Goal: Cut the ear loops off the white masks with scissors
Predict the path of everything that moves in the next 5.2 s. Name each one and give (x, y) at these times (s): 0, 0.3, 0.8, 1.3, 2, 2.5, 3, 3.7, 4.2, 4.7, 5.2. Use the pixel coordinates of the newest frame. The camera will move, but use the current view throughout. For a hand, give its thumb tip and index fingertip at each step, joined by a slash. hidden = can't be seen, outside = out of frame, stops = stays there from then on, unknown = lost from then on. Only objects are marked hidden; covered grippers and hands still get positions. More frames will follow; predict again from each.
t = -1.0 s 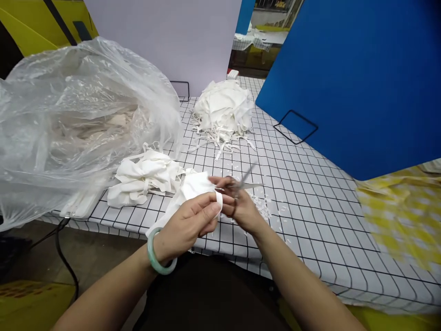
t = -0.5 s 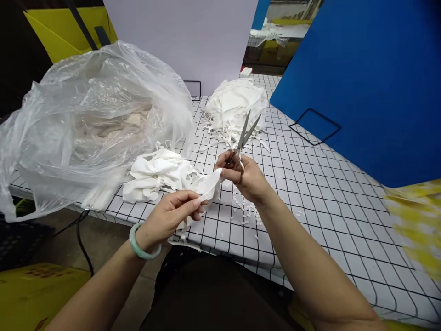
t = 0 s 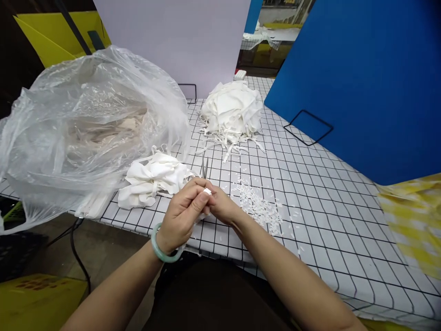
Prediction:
metal scissors: (204, 173) (233, 210) (236, 223) (243, 223) (269, 216) (235, 145) (239, 193) (227, 181) (194, 164) (222, 169) (226, 212)
white fabric mask: (195, 198) (182, 210) (182, 209) (184, 208) (202, 210) (209, 168) (229, 105) stops
white fabric mask: hidden hidden hidden hidden hidden hidden hidden (157, 172) (150, 174) (168, 197) (169, 201)
left hand: (207, 194)/(216, 208) (210, 203)/(220, 214) (222, 212)/(228, 225) (232, 213)/(239, 225) (216, 219)/(207, 211) (216, 141)/(215, 143) (237, 177)/(240, 173) (188, 189)/(195, 192) (182, 176)/(181, 187) (197, 203)/(206, 214) (208, 204)/(217, 218)
right hand: (192, 199)/(194, 193) (219, 223)/(230, 223) (226, 240)/(247, 241) (232, 237)/(257, 242) (249, 219)/(256, 213) (228, 150)/(231, 146) (230, 194)/(230, 191) (210, 201)/(217, 194) (181, 178)/(189, 167) (208, 183)/(218, 175) (217, 230)/(224, 218)

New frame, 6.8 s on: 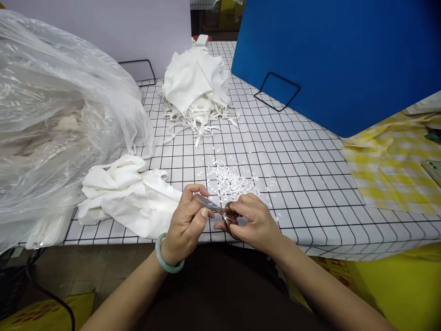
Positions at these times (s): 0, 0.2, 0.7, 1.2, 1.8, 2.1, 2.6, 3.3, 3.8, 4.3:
metal scissors: (221, 211) (232, 209) (211, 187) (202, 154) (198, 142) (124, 156) (210, 204) (218, 212) (218, 212) (229, 211)
white fabric mask: (145, 204) (148, 205) (170, 213) (171, 210) (173, 216) (154, 224) (150, 230) (155, 226) (157, 226) (162, 220)
left hand: (206, 207)/(216, 219) (210, 202)/(217, 215) (147, 199)/(155, 199) (119, 196)/(129, 187) (128, 226)/(142, 234) (105, 207)/(134, 216) (182, 196)/(195, 207) (198, 203)/(207, 214) (203, 206)/(211, 220) (217, 204)/(224, 217)
right hand: (215, 221)/(234, 225) (222, 218)/(235, 219) (194, 200)/(204, 190) (177, 183)/(190, 170) (171, 174)/(184, 158) (97, 195)/(124, 181) (190, 214)/(202, 203) (205, 229)/(225, 227) (205, 228)/(228, 228) (218, 219)/(240, 228)

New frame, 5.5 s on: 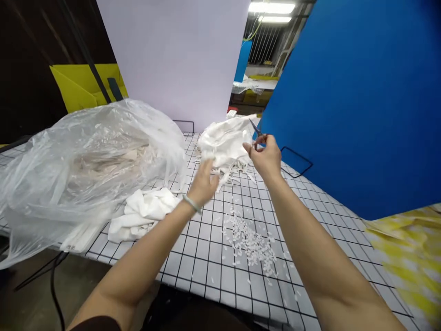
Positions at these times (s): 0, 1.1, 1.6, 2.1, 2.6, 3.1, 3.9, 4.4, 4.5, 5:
metal scissors: (258, 134) (204, 267) (216, 216) (220, 252) (226, 265) (226, 265) (265, 262) (241, 253) (238, 251) (247, 253)
white fabric mask: (226, 139) (224, 148) stops
white fabric mask: (147, 206) (160, 217) (164, 225) (162, 232) (166, 233) (166, 233) (173, 236) (193, 245) (192, 244) (181, 239)
left hand: (217, 176)/(222, 165) (185, 229)/(184, 235) (190, 244)/(198, 251) (202, 244)/(212, 257) (209, 253)/(218, 266) (213, 257)/(222, 269) (235, 265)/(242, 275) (176, 234)/(182, 227) (172, 225)/(177, 226) (153, 222)/(158, 222)
right hand: (240, 149)/(252, 146) (184, 275)/(199, 269) (191, 230)/(201, 221) (206, 270)/(216, 261) (214, 283)/(235, 284) (213, 281)/(237, 286) (245, 273)/(248, 273) (219, 268)/(228, 260) (218, 266)/(226, 258) (226, 265)/(234, 259)

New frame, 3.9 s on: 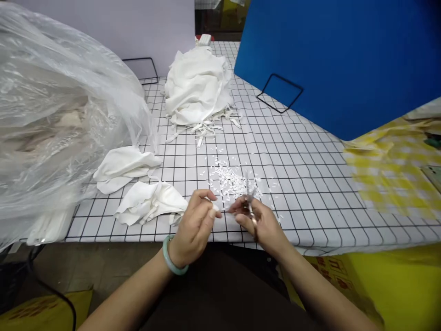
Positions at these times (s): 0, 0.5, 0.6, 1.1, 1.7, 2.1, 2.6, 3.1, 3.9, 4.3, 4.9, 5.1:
metal scissors: (249, 201) (225, 200) (222, 198) (232, 198) (243, 203) (251, 203) (224, 209) (166, 198) (176, 199) (185, 182) (186, 210) (203, 216)
white fabric mask: (152, 202) (175, 207) (172, 207) (157, 206) (161, 212) (163, 218) (163, 190) (168, 180) (153, 196) (155, 201) (156, 192) (163, 192)
left hand: (218, 213)/(227, 220) (156, 199)/(163, 191) (148, 192)/(155, 191) (122, 194)/(129, 192) (71, 157)/(68, 167) (147, 228)/(147, 231) (132, 155)/(131, 157) (158, 214)/(154, 217) (153, 224)/(157, 225) (158, 224)/(173, 226) (159, 207)/(174, 218) (172, 211)/(185, 221)
right hand: (230, 217)/(235, 214) (204, 218)/(213, 209) (203, 217)/(211, 208) (212, 213)/(220, 207) (219, 218)/(229, 210) (220, 223)/(233, 212) (205, 218)/(212, 213) (172, 202)/(172, 197) (169, 207)/(164, 197) (163, 201)/(169, 190) (163, 232)/(174, 221) (186, 237)/(200, 227)

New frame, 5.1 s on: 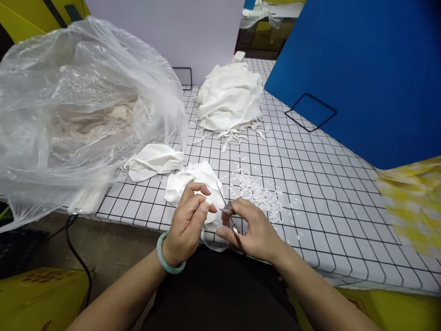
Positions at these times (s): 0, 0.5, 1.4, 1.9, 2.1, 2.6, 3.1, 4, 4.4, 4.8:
metal scissors: (228, 213) (228, 219) (241, 221) (273, 204) (207, 187) (275, 3) (206, 152) (210, 165) (243, 158) (222, 173)
white fabric mask: (196, 184) (194, 184) (194, 185) (198, 194) (199, 197) (225, 86) (228, 93) stops
white fabric mask: (154, 161) (154, 161) (154, 161) (154, 161) (154, 161) (154, 161) (154, 161) (181, 178) (191, 182) (186, 183)
left hand: (206, 202)/(215, 214) (215, 209)/(219, 223) (232, 213)/(241, 227) (182, 195)/(173, 197) (178, 202)/(177, 188) (217, 65)/(213, 49) (179, 158)/(185, 150) (203, 199)/(200, 209) (218, 204)/(228, 206) (198, 198)/(212, 204)
right hand: (212, 230)/(223, 224) (215, 237)/(237, 237) (227, 233)/(252, 241) (244, 213)/(252, 200) (215, 197)/(215, 190) (249, 53)/(257, 41) (197, 167)/(204, 156) (200, 176)/(204, 167) (212, 170)/(227, 163) (202, 184)/(215, 176)

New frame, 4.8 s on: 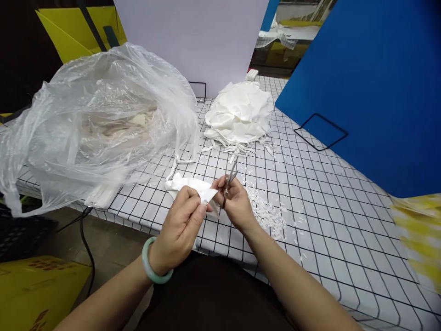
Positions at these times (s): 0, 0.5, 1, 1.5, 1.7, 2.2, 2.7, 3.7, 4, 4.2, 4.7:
metal scissors: (228, 184) (226, 218) (230, 222) (231, 223) (233, 224) (264, 234) (239, 214) (229, 173) (237, 175) (240, 177) (222, 203)
white fabric mask: (194, 189) (189, 189) (197, 192) (200, 192) (201, 192) (212, 197) (200, 215) (196, 215) (199, 218) (201, 217) (204, 229)
left hand: (204, 205)/(216, 211) (209, 204)/(218, 219) (217, 212)/(225, 226) (219, 214)/(228, 228) (222, 215)/(230, 229) (252, 229)/(249, 242) (174, 183)/(183, 182) (192, 200)/(194, 196) (195, 197)/(202, 212) (200, 203)/(210, 218) (208, 199)/(217, 213)
right hand: (209, 192)/(221, 186) (215, 235)/(227, 223) (218, 238)/(234, 236) (218, 237)/(236, 239) (220, 235)/(239, 239) (249, 230)/(258, 237) (215, 219)/(227, 213) (208, 192)/(217, 183) (212, 192)/(224, 184) (214, 194)/(226, 185) (204, 217)/(215, 212)

